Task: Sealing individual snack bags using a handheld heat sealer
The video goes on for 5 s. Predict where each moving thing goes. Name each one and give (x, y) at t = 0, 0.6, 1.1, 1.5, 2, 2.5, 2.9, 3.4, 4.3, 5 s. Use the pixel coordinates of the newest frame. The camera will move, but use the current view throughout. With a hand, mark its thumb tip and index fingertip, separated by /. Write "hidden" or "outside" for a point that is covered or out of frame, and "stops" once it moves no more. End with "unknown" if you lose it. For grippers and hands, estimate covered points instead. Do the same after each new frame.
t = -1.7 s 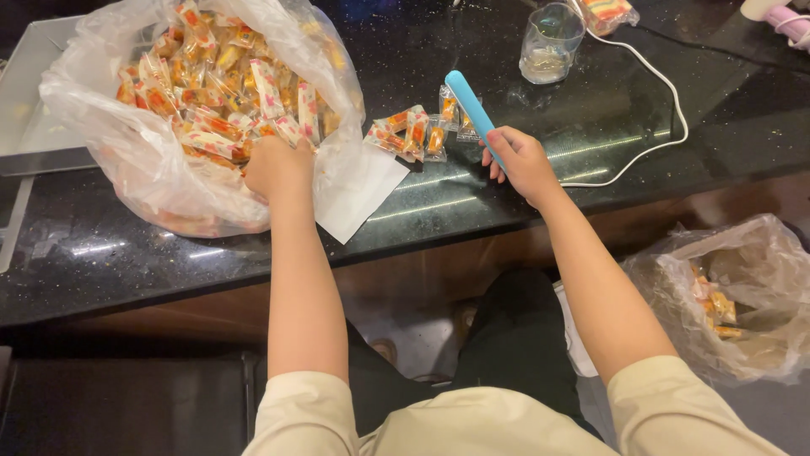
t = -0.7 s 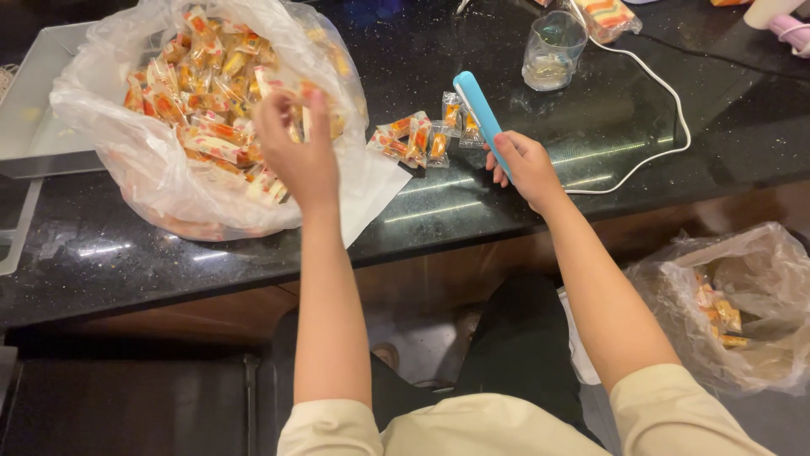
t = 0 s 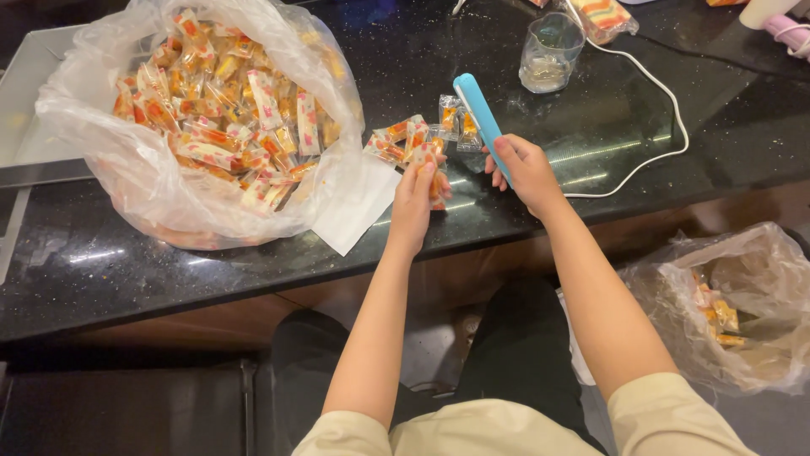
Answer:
blue handheld heat sealer: (485, 125) (485, 128) (478, 145) (481, 154) (489, 156) (491, 166) (489, 172) (489, 173) (490, 173) (497, 161)
small floral snack packet with orange pastry: (433, 175) (438, 181) (444, 186) (446, 191) (452, 195) (452, 195) (455, 203) (455, 203) (454, 203) (458, 170)
left hand: (429, 165)/(444, 159) (440, 166)/(453, 170) (449, 172)/(460, 176) (454, 176)/(464, 183) (461, 180)/(467, 191) (464, 182)/(468, 194) (469, 187)/(470, 201) (469, 188)/(470, 201) (470, 187)/(472, 200) (461, 178)/(459, 169)
right hand: (496, 136)/(483, 153) (497, 138)/(485, 155) (488, 147)/(480, 171) (488, 153)/(490, 180) (500, 159)/(497, 180) (500, 168)/(501, 188) (497, 176)/(500, 192) (496, 177)/(498, 191) (496, 178)/(498, 194) (503, 166)/(505, 184)

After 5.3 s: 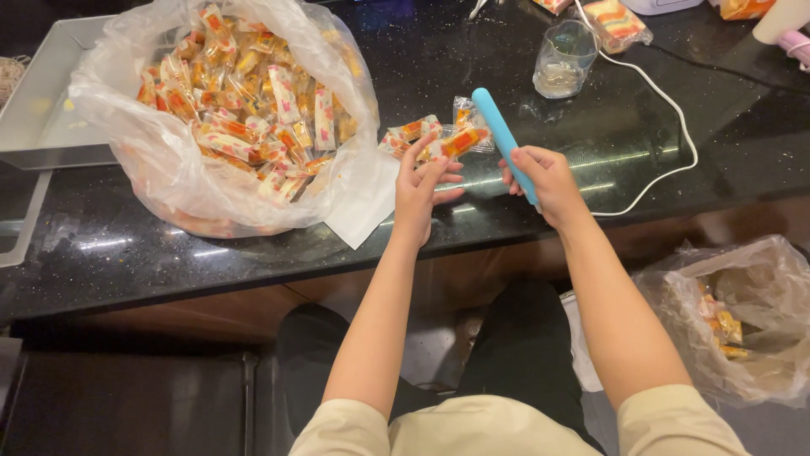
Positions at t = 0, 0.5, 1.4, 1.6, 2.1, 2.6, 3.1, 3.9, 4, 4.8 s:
blue handheld heat sealer: (505, 143) (493, 150) (486, 156) stops
small floral snack packet with orange pastry: (454, 144) (448, 153) (441, 165) stops
left hand: (447, 158)/(432, 144) (450, 161)/(448, 164) (452, 162)/(457, 161) (453, 162)/(456, 163) (453, 162)/(457, 165) (447, 157)/(456, 159) stops
right hand: (509, 152)/(502, 167) (497, 160)/(492, 173) (493, 167)/(486, 180) stops

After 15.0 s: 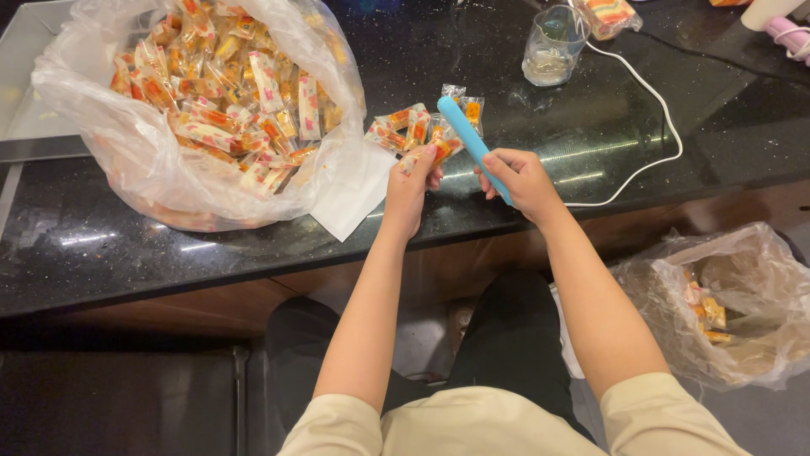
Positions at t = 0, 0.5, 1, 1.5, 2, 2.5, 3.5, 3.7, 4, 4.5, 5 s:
blue handheld heat sealer: (476, 147) (475, 147) (475, 147) (476, 147) (476, 147) (476, 147) (476, 147) (476, 147) (476, 146) (483, 141) (505, 125)
small floral snack packet with orange pastry: (434, 152) (433, 152) (434, 152) (434, 152) (434, 152) (434, 152) (434, 151) (434, 152) (434, 151) (436, 150) (417, 146)
left hand: (434, 147)/(443, 152) (433, 147)/(443, 153) (434, 147)/(443, 154) (433, 147)/(443, 155) (433, 147)/(443, 156) (433, 147)/(443, 155) (433, 147)/(444, 153) (433, 146)/(445, 155) (433, 146)/(444, 155) (433, 147)/(443, 150) (408, 139)/(423, 153)
right hand: (482, 154)/(479, 179) (482, 154)/(480, 179) (482, 153)/(480, 178) (482, 152)/(480, 179) (482, 152)/(480, 178) (482, 152)/(481, 180) (482, 152)/(481, 179) (483, 153)/(481, 179) (483, 153)/(481, 178) (491, 146)/(483, 170) (518, 131)/(494, 148)

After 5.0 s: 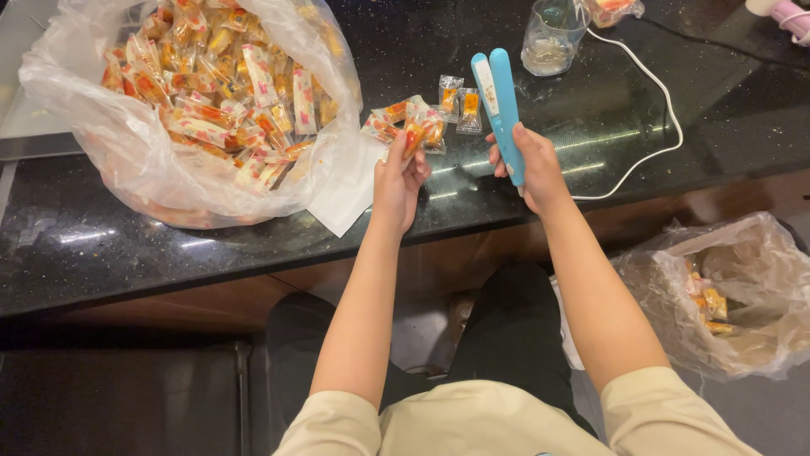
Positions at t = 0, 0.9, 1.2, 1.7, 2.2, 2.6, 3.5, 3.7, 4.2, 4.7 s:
blue handheld heat sealer: (502, 117) (471, 137) (472, 138) (473, 137) (473, 138) (471, 137) (471, 138) (471, 138) (493, 121) (495, 117)
small floral snack packet with orange pastry: (413, 139) (414, 140) (428, 139) (430, 140) (430, 139) (429, 140) (429, 141) (428, 141) (429, 140) (411, 129)
left hand: (403, 132)/(419, 146) (405, 131)/(417, 149) (425, 135)/(435, 150) (427, 137)/(440, 146) (427, 138)/(440, 143) (428, 138)/(439, 149) (428, 138)/(439, 154) (428, 139)/(438, 154) (425, 140)/(436, 146) (415, 141)/(405, 122)
right hand: (516, 122)/(491, 140) (478, 148)/(467, 152) (482, 145)/(471, 157) (483, 147)/(473, 161) (481, 146)/(472, 163) (478, 149)/(470, 161) (479, 148)/(470, 163) (479, 147)/(471, 164) (503, 131)/(484, 143) (505, 128)/(485, 135)

